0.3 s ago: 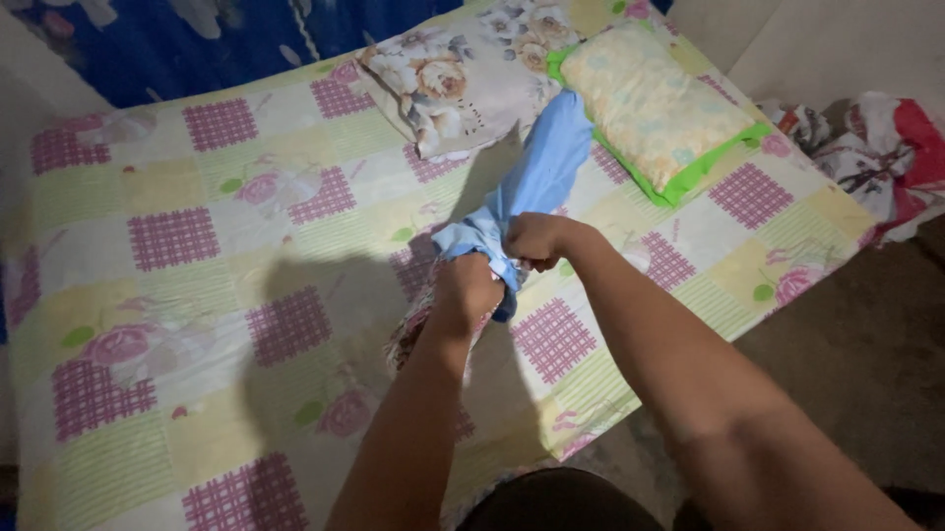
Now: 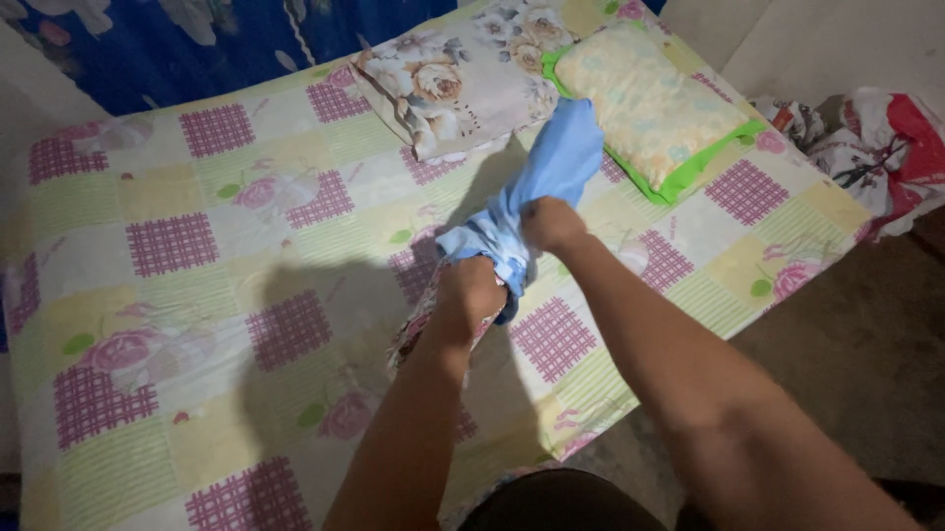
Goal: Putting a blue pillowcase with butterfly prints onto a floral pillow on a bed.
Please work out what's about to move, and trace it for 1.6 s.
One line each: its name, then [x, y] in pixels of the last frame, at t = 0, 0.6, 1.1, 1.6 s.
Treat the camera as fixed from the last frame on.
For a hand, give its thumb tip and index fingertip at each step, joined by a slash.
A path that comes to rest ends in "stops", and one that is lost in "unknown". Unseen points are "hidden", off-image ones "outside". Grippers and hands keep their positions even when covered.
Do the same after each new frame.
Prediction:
narrow pink floral pillow: [440, 310] [438, 312] [424, 322] [428, 320]
left hand: [498, 281]/[489, 274] [515, 271]/[487, 241] [500, 270]/[498, 256] [515, 281]/[497, 256]
right hand: [520, 220]/[526, 225] [522, 226]/[527, 224] [519, 213]/[542, 233] [521, 198]/[541, 211]

